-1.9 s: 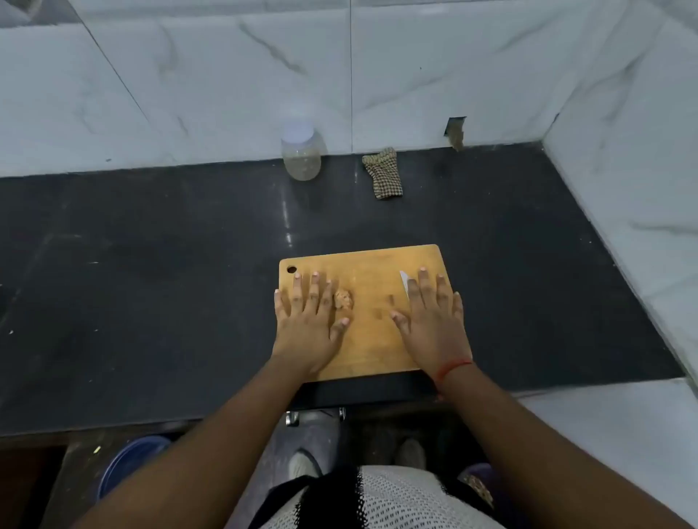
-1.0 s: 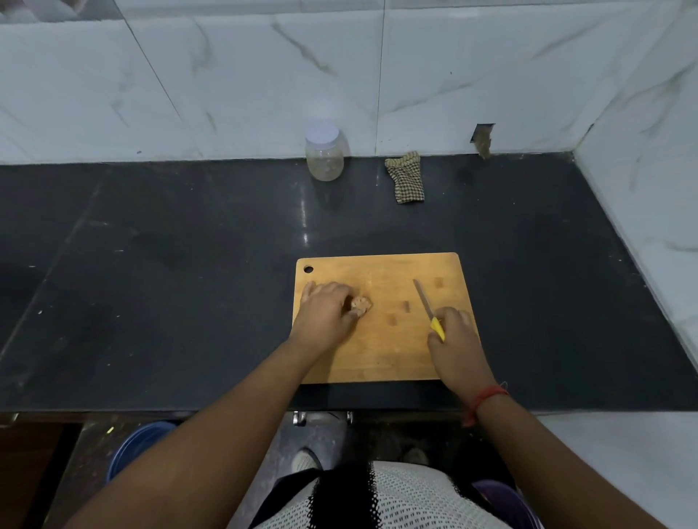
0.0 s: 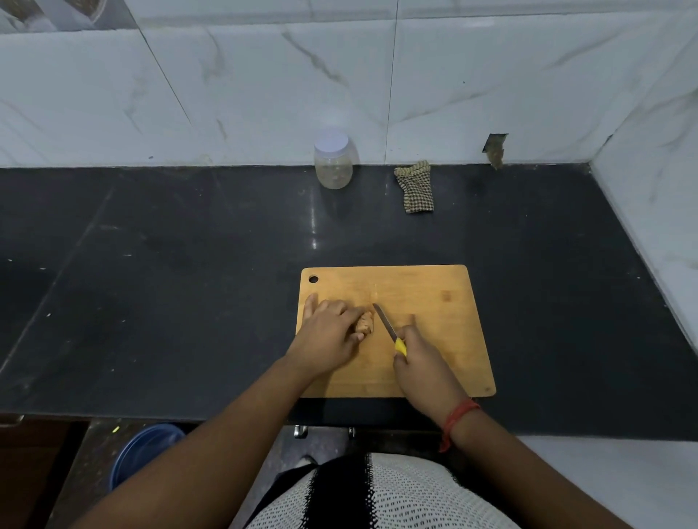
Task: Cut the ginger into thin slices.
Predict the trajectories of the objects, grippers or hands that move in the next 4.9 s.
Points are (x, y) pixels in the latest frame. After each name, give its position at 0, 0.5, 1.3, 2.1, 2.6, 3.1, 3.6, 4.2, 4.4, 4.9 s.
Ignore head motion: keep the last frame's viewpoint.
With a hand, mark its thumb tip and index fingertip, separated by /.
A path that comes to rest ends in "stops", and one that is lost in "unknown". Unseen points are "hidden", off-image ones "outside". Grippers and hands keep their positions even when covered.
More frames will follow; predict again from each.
yellow-handled knife: (392, 332) (392, 334) (387, 338) (398, 345) (396, 348) (384, 347) (384, 340) (426, 345) (424, 339) (410, 344)
left hand: (363, 330)/(365, 301) (377, 333)/(358, 314) (374, 333)/(362, 321) (366, 333)/(360, 313) (361, 334)/(365, 309) (362, 335)/(365, 312) (366, 335)/(361, 321) (366, 334)/(354, 332) (366, 335)/(355, 333) (363, 336)/(361, 304)
right hand: (396, 349)/(391, 337) (396, 352)/(389, 337) (401, 372)/(394, 349) (406, 371)/(404, 363) (398, 368)/(398, 369) (385, 365)/(386, 365) (396, 376)/(391, 356) (433, 376)/(426, 369) (431, 362)/(426, 360) (408, 363)/(409, 364)

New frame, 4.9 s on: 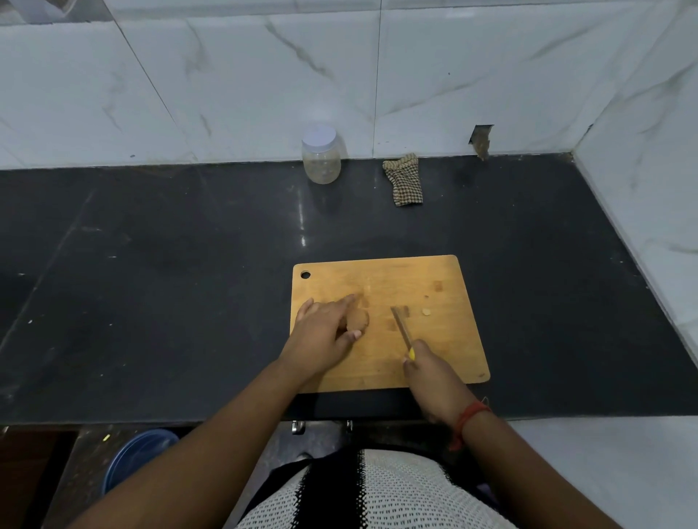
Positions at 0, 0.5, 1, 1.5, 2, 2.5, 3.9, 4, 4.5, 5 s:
yellow-handled knife: (405, 335) (379, 340) (371, 333) (375, 333) (408, 333) (393, 347) (373, 335) (373, 333) (385, 338) (378, 337)
left hand: (358, 329)/(355, 297) (363, 331)/(350, 314) (363, 332)/(349, 314) (365, 333)/(350, 313) (363, 332)/(349, 313) (363, 332)/(348, 316) (355, 330)/(352, 311) stops
right hand: (404, 353)/(405, 354) (380, 357)/(378, 359) (378, 358)/(373, 350) (392, 368)/(384, 351) (426, 368)/(415, 346) (406, 378)/(399, 373) (387, 374)/(378, 358) (390, 375)/(380, 352) (405, 377)/(392, 352) (396, 371)/(389, 356)

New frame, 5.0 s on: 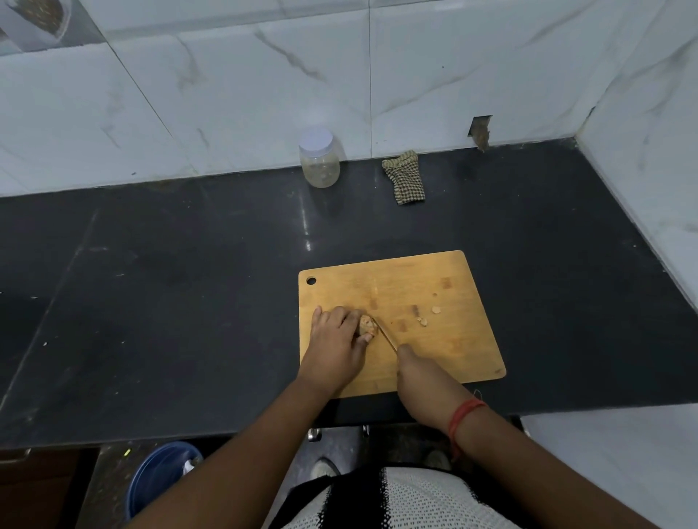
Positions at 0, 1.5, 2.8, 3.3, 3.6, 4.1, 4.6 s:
yellow-handled knife: (388, 339) (385, 341) (385, 342) (410, 352) (386, 340) (392, 341) (414, 339)
right hand: (410, 372)/(401, 358) (401, 379)/(395, 359) (402, 379)/(396, 357) (430, 390)/(419, 368) (401, 370)/(395, 361) (409, 369)/(402, 356) (419, 367)/(414, 357)

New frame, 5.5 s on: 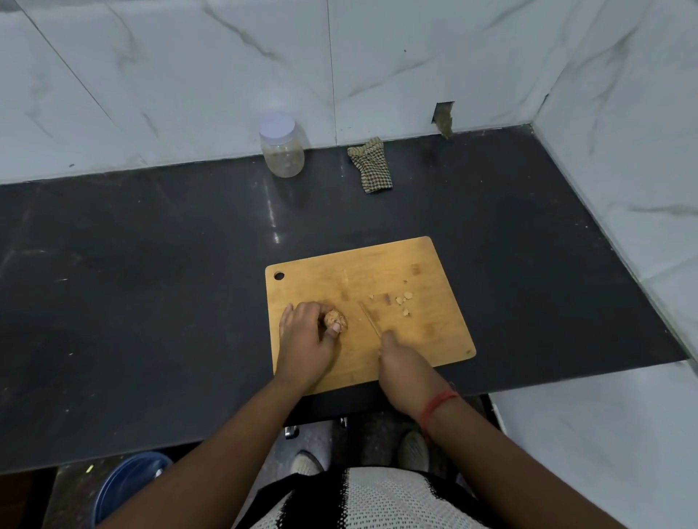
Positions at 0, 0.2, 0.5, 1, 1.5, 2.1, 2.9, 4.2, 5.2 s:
yellow-handled knife: (374, 325) (398, 311) (391, 332) (397, 313) (419, 302) (420, 321) (387, 315) (344, 309) (352, 318)
right hand: (388, 358)/(383, 348) (409, 345)/(402, 326) (397, 349)/(400, 358) (410, 337)/(407, 324) (430, 326)/(427, 313) (433, 346)/(429, 334) (389, 333)/(394, 336) (361, 337)/(359, 322) (368, 347)/(364, 342)

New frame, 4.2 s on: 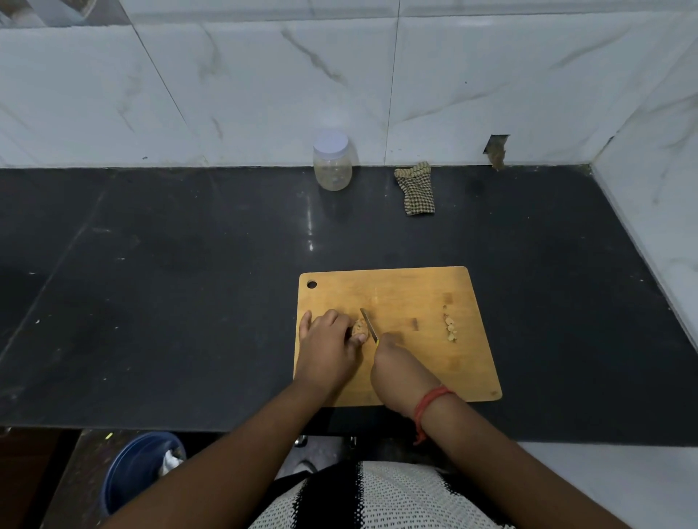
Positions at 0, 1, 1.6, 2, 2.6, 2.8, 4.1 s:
yellow-handled knife: (371, 327) (377, 338) (367, 330) (380, 357) (373, 342) stops
right hand: (383, 359)/(383, 343) (389, 370)/(385, 364) (387, 378)/(382, 346) (398, 400)/(396, 382) (388, 376)/(382, 366) (390, 376)/(384, 357) (387, 370)/(382, 360)

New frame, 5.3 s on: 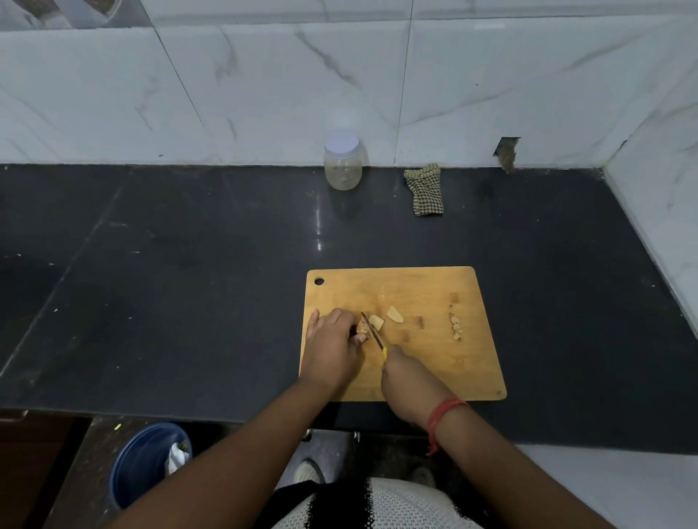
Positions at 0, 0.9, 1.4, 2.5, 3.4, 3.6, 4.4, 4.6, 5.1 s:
yellow-handled knife: (376, 337) (390, 360) (375, 339) (394, 356) (391, 342) (383, 345) (374, 344) (371, 338) (385, 365)
right hand: (392, 369)/(387, 358) (407, 398)/(405, 387) (395, 372)/(387, 362) (412, 389)/(411, 380) (404, 372)/(400, 363) (395, 377)/(393, 367) (381, 370)/(378, 370) (379, 366)/(375, 360) (409, 430)/(414, 434)

